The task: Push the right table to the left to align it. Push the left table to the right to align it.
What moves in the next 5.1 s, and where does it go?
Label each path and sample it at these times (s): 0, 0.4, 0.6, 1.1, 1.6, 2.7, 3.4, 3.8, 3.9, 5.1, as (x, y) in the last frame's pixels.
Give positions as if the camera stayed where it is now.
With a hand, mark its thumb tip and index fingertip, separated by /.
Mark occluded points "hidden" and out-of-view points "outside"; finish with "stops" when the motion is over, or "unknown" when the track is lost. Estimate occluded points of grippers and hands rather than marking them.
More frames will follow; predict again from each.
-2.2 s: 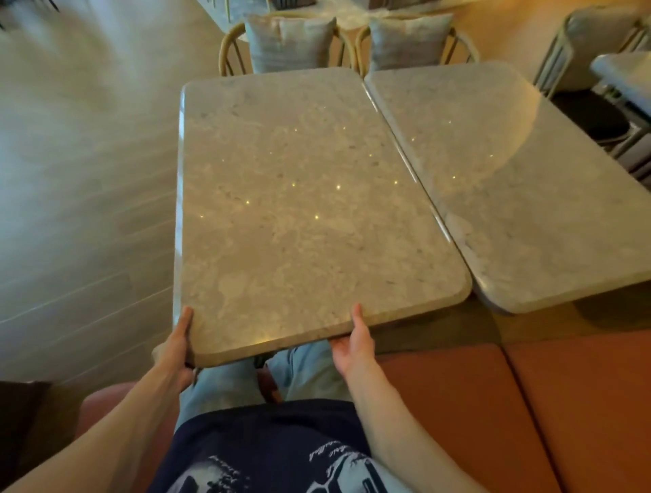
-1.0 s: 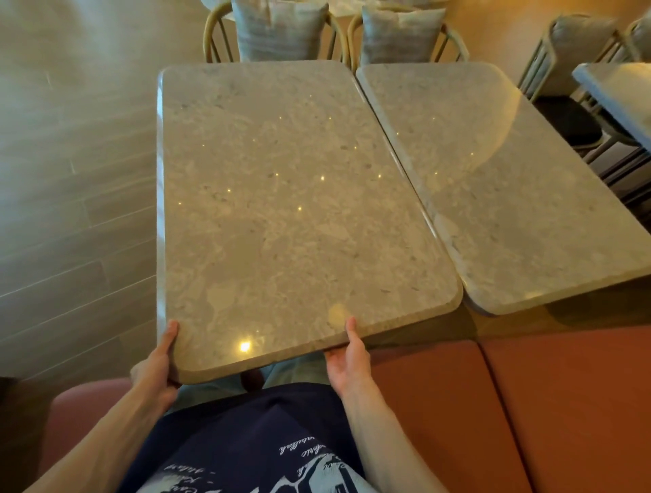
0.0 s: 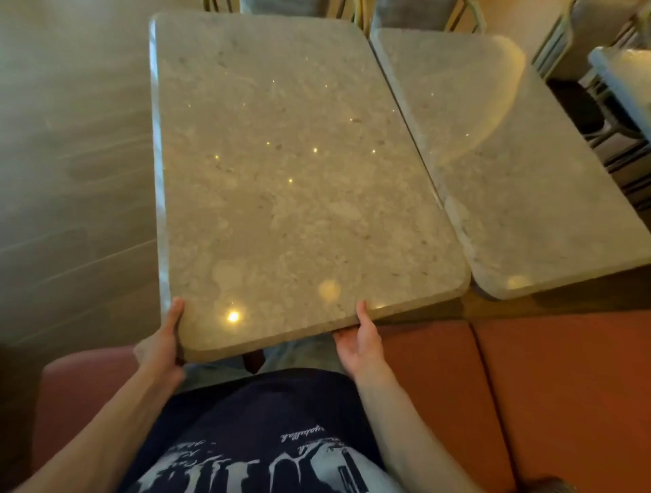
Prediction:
left hand: (186, 298)/(177, 323) (185, 313)/(180, 339) (186, 314)/(179, 342) (169, 301)/(155, 293) (232, 193)/(243, 188) (231, 65)/(246, 62) outside outside outside outside
right hand: (355, 300)/(341, 300) (358, 311)/(343, 310) (360, 312)/(344, 312) (359, 315)/(343, 318) (304, 205)/(300, 217) (273, 89)/(266, 87) outside outside outside outside

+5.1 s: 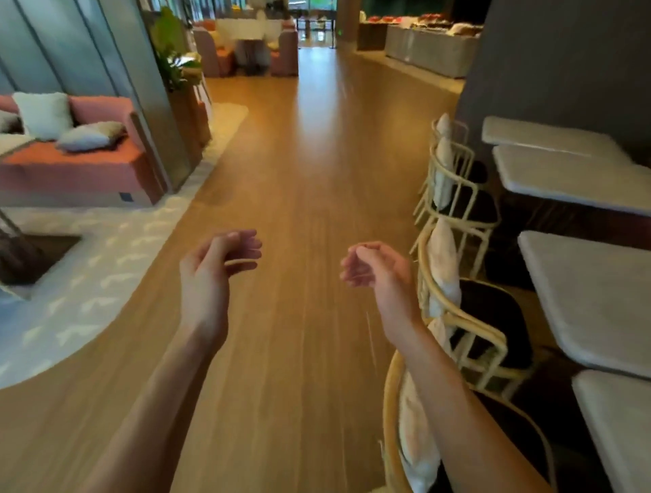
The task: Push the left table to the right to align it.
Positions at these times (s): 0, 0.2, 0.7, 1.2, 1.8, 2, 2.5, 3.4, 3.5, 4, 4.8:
left hand: (235, 235)/(258, 233) (287, 167)/(304, 166) (304, 90)/(314, 88) (344, 60)/(350, 60) (385, 34)/(389, 33) (391, 26)/(395, 25) (417, 34)/(420, 33) (478, 48)/(479, 48) (488, 51)/(489, 51) (515, 61)/(514, 62) (524, 97)/(522, 100)
right hand: (356, 249)/(348, 253) (377, 194)/(368, 195) (372, 112)/(364, 112) (381, 74)/(376, 75) (407, 45)/(406, 42) (416, 36)/(416, 30) (428, 46)/(429, 38) (482, 62)/(484, 56) (491, 63)/(494, 60) (507, 70)/(509, 68) (511, 103)/(510, 104)

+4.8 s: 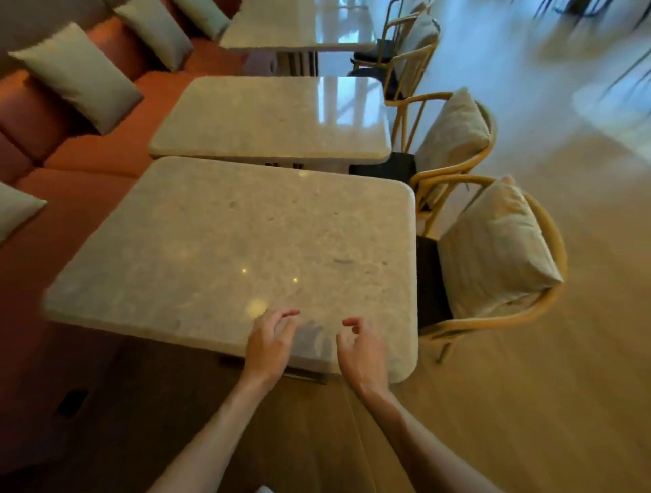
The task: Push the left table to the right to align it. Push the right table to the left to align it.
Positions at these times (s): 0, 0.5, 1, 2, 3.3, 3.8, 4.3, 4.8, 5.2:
gray marble table: (259, 249) (255, 247) (272, 247) (280, 239) (283, 235) (241, 233) stops
left hand: (297, 316)/(303, 310) (288, 325)/(283, 301) (287, 325)/(284, 298) (310, 310)/(302, 286) (316, 302)/(307, 278) (268, 294)/(270, 283) outside outside (70, 122)/(73, 128)
right hand: (338, 332)/(342, 321) (335, 339)/(351, 321) (337, 340)/(351, 318) (361, 316)/(370, 296) (364, 305)/(372, 286) (329, 297)/(336, 294) (55, 222)/(59, 205) (61, 178)/(67, 162) (95, 143)/(107, 140)

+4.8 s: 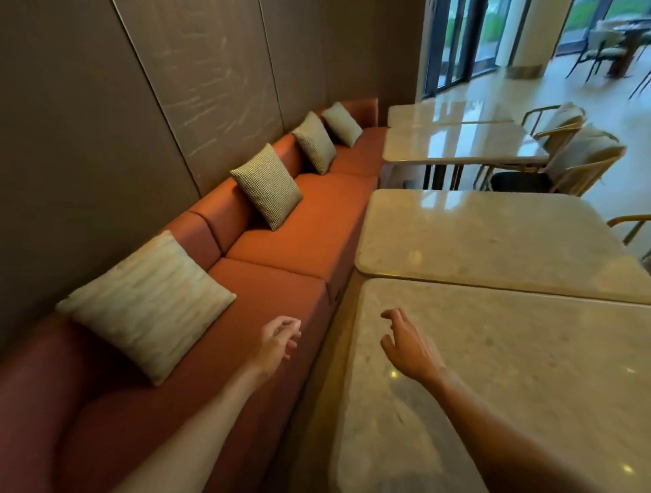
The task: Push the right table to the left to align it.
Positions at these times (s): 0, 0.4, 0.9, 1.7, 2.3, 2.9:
left hand: (297, 327)/(303, 332) (374, 268)/(375, 274) (383, 304)/(384, 316) (377, 309)/(370, 326) (377, 303)/(375, 319) (367, 301)/(368, 314)
right hand: (384, 336)/(382, 315) (397, 292)/(402, 286) (412, 366)/(406, 361) (363, 373)/(358, 371) (362, 377)/(361, 383) (350, 366)/(352, 379)

